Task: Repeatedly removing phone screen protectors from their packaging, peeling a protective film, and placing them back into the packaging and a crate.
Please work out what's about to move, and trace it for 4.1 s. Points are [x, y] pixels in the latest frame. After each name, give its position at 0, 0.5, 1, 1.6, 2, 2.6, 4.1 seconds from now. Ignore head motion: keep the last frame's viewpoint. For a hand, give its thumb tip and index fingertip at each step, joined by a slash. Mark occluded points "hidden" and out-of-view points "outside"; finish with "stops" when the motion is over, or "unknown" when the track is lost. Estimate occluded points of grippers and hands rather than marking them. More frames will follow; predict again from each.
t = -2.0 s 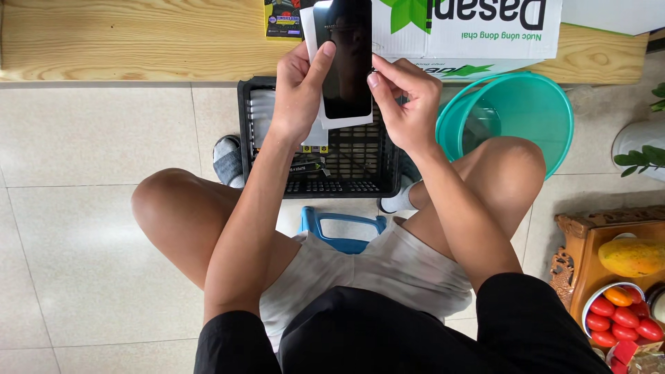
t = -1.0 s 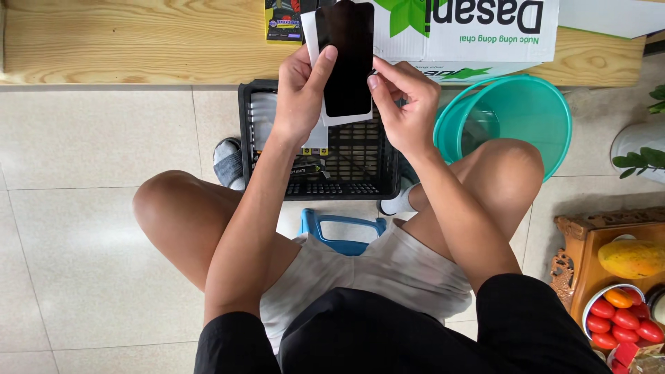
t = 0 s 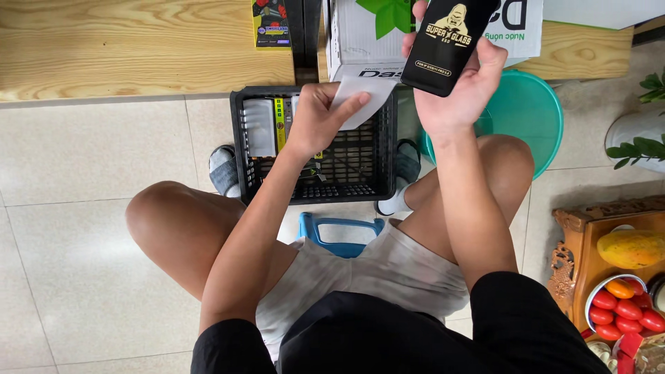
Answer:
black glass screen protector: [447, 39] [420, 49] [399, 49] [365, 70] hidden hidden hidden
white protective sleeve: [364, 93] [368, 108] [366, 114] [350, 110] [342, 98] [318, 86] [307, 122]
left hand: [365, 95]/[356, 113] [375, 110]/[330, 119] [371, 105]/[365, 119] [359, 89]/[354, 105] [349, 78]/[346, 92] [314, 55]/[319, 35] [386, 179]/[388, 169]
right hand: [481, 39]/[448, 9] [454, 54]/[406, 29] [424, 65]/[389, 18] [417, 60]/[373, 62] [383, 70]/[356, 63] [350, 92]/[354, 102] [316, 129]/[323, 129]

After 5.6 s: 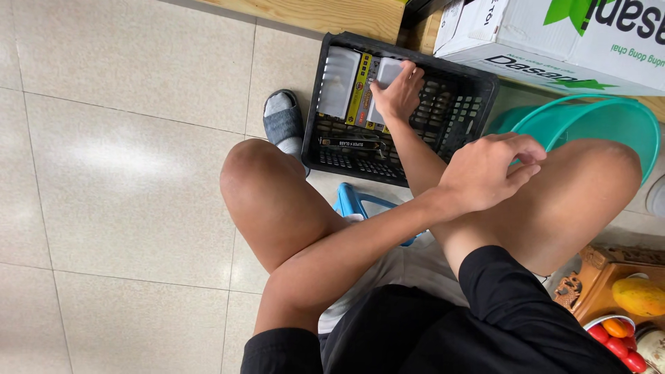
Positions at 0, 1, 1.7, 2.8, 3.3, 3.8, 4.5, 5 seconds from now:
white protective sleeve: [386, 89] [411, 95] stops
black glass screen protector: hidden hidden [546, 51] [588, 70] outside outside [576, 71] [581, 72]
white protective sleeve: [338, 82] [338, 87] [541, 52] [535, 113] [547, 129] [521, 119] [552, 32] [564, 32]
left hand: [534, 166]/[542, 159] [540, 169]/[548, 160] [550, 44]/[544, 18] [568, 97]/[554, 99] [576, 117]/[572, 109] [550, 109]/[536, 111] [581, 35]/[570, 61] [595, 38]/[566, 70]
right hand: [373, 84]/[402, 69] [333, 95]/[343, 106] [499, 91]/[493, 89] [622, 66]/[599, 63] outside outside [614, 75]/[522, 70] [613, 80]/[515, 70]

